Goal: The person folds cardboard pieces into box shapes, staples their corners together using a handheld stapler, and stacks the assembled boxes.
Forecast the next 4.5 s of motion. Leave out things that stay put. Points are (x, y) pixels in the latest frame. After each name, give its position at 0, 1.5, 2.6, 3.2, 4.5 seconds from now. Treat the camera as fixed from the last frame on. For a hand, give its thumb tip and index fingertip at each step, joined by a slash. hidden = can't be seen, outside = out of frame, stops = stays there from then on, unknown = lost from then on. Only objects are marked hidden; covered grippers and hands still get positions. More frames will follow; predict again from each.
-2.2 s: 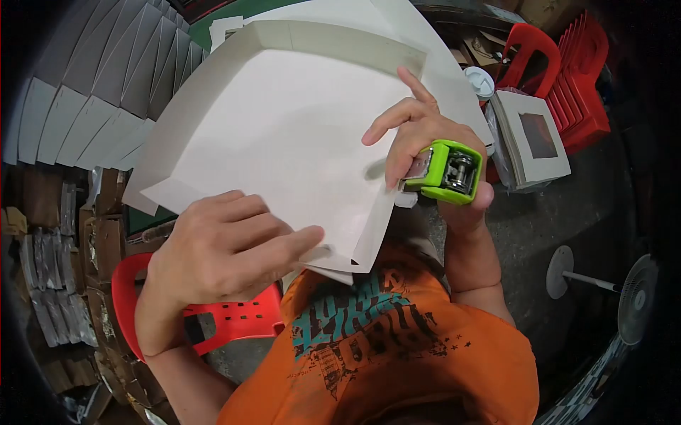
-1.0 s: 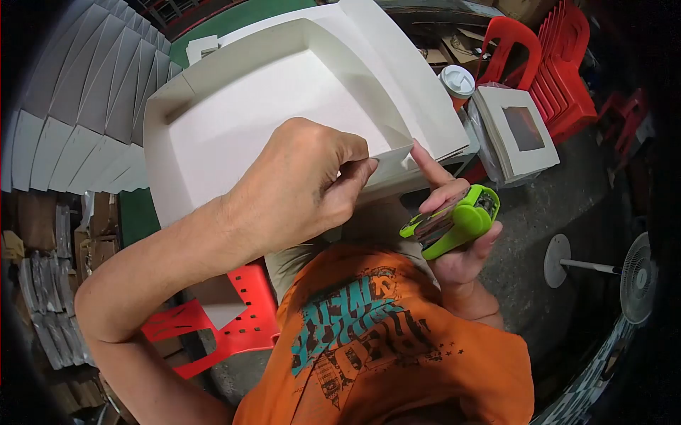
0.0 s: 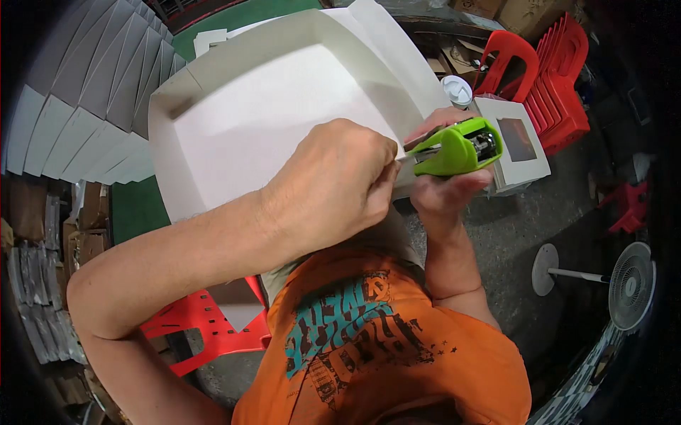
green handheld stapler: (455, 149) (435, 162) (358, 180) (323, 219) (436, 131)
white cardboard box: (282, 127) (268, 140) (255, 133) (241, 133) hidden
left hand: (388, 166)/(370, 174) (202, 263)/(206, 261) (301, 259)/(293, 253) (285, 248)/(263, 225) unknown
right hand: (475, 181)/(430, 121) (468, 194)/(401, 133) (465, 204)/(313, 188) (384, 255)/(290, 217) (491, 118)/(420, 108)

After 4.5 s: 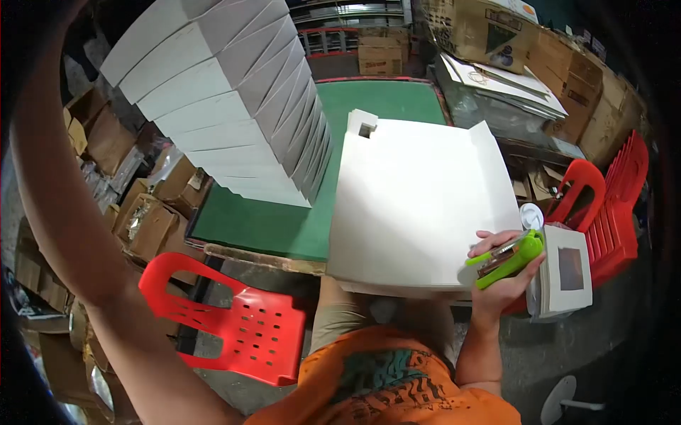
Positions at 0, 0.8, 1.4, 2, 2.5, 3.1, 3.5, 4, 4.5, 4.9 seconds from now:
green handheld stapler: (509, 258) (508, 260) (501, 332) (453, 341) (489, 346) (538, 347) (519, 308) (509, 318) (522, 310) (515, 278)
white cardboard box: (420, 204) (420, 204) (420, 204) (420, 204) (422, 195) (427, 220) (382, 243) (377, 230) (370, 227) (376, 225)
right hand: (544, 255)/(503, 240) (544, 257)/(502, 242) (472, 335)/(490, 308) (456, 318)/(460, 318) (468, 353)/(471, 338) (526, 340)/(523, 327) (517, 322)/(496, 295) (514, 341)/(487, 292) (541, 315)/(515, 280) (524, 307)/(503, 255)

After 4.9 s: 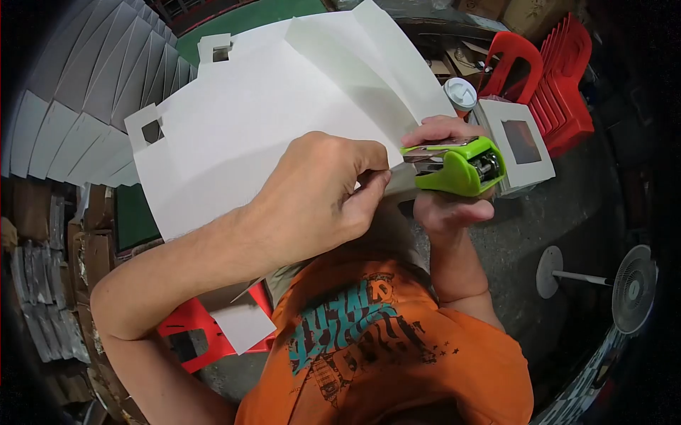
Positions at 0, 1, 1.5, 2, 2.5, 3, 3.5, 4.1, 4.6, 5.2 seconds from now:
green handheld stapler: (458, 166) (485, 208) (407, 210) (356, 161) (416, 185) (394, 183) (390, 229) (426, 268) (359, 260) (370, 266)
white cardboard box: (271, 149) (256, 156) (253, 166) (273, 133) (291, 127) (283, 129) (288, 130) (277, 133) (279, 128) (281, 124)
left hand: (379, 176)/(377, 180) (309, 350)/(300, 253) (231, 296)/(181, 282) (330, 265)/(353, 248) (345, 257)/(323, 252) (345, 251)/(318, 237) (328, 252)/(293, 211) (237, 225)/(202, 196) (240, 218)/(205, 193) (231, 218)/(203, 195)
right hand: (488, 213)/(429, 135) (527, 288)/(459, 160) (427, 280)/(369, 190) (382, 179)/(351, 172) (516, 206)/(360, 186) (463, 205)/(346, 186) (438, 284)/(355, 235) (419, 291)/(409, 244) (349, 275)/(374, 243) (361, 280)/(381, 247)

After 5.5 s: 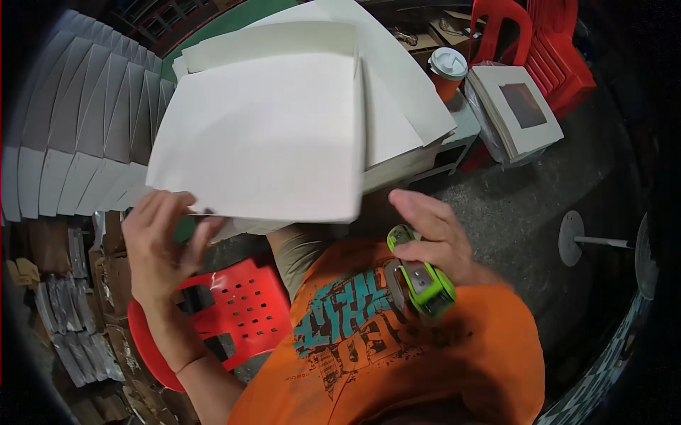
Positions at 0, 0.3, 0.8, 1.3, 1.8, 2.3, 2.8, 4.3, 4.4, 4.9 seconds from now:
green handheld stapler: (418, 276) (375, 266) (379, 152) (360, 134) (431, 182) (416, 219) (442, 126) (381, 156) (397, 146) (342, 106)
white cardboard box: (261, 127) (276, 155) (239, 196) (235, 192) (233, 156) (237, 146) (246, 145) (242, 166) (238, 158) (230, 171)
left hand: (211, 223)/(188, 203) (286, 296)/(293, 261) (285, 281)/(297, 234) (255, 299)/(270, 267) (291, 221)/(297, 216) (315, 174)/(307, 186) (353, 154)/(341, 168) (240, 322)/(220, 301) (197, 302)/(194, 296) (272, 296)/(281, 278)
right hand: (390, 264)/(401, 241) (346, 316)/(357, 218) (414, 177)/(354, 156) (391, 153)/(333, 139) (504, 188)/(389, 179) (456, 237)/(383, 214) (492, 185)/(406, 94) (392, 207)/(352, 148) (426, 185)/(360, 139) (333, 128)/(329, 113)

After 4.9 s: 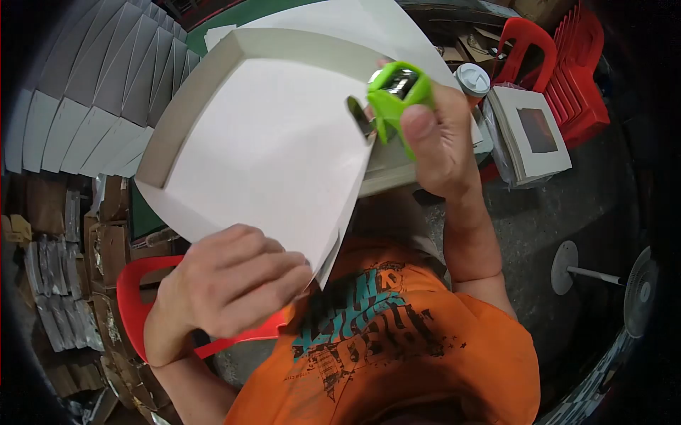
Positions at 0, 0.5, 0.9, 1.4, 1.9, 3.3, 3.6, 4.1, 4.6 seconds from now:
green handheld stapler: (396, 100) (434, 111) (375, 166) (360, 159) (338, 191) (429, 106) (429, 105) (430, 106) (440, 242)
white cardboard box: (271, 143) (272, 124) (274, 119) (270, 120) (263, 116) hidden hidden hidden hidden
left hand: (289, 280)/(302, 261) (311, 261)/(332, 246) (313, 247)/(305, 243) (320, 240)/(304, 233) (310, 231)/(276, 203) unknown
right hand: (394, 117)/(376, 105) (509, 95)/(364, 115) (468, 188)/(326, 170) (421, 179)/(321, 169) (394, 218)/(304, 193) (453, 87)/(413, 99) (450, 89)/(413, 101) (456, 90)/(414, 105) (414, 217)/(429, 206)

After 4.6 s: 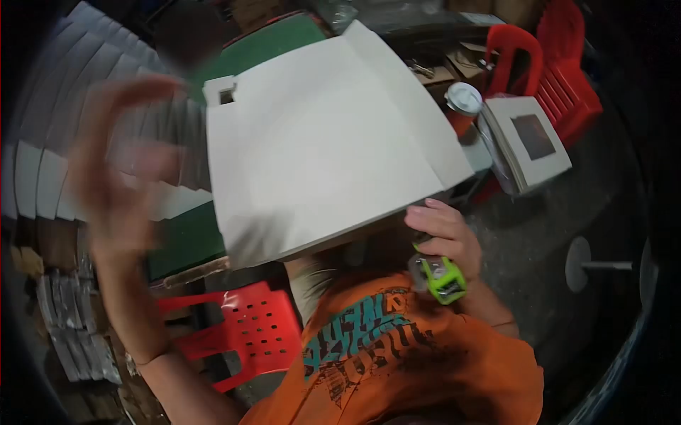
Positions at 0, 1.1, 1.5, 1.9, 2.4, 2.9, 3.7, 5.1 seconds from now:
green handheld stapler: (438, 276) (421, 264) (476, 279) (468, 260) (467, 258) (501, 198) (452, 191) (360, 199)
white cardboard box: (330, 143) (339, 64) (309, 179) (296, 192) (299, 176) (300, 175) (299, 172) (280, 165)
left hand: (171, 149)/(162, 83) (263, 108)/(268, 112) (288, 281)/(300, 271) (327, 291)/(336, 273) (376, 226)/(385, 223) (398, 201)/(400, 202) (398, 208)/(401, 205) (345, 295)/(362, 283)
right hand: (413, 256)/(426, 245) (399, 262)/(420, 236) (450, 271)/(450, 246) (451, 297)/(428, 232) (478, 291)/(430, 219) (520, 237)/(479, 147) (476, 233)/(428, 164) (384, 210)/(361, 201)

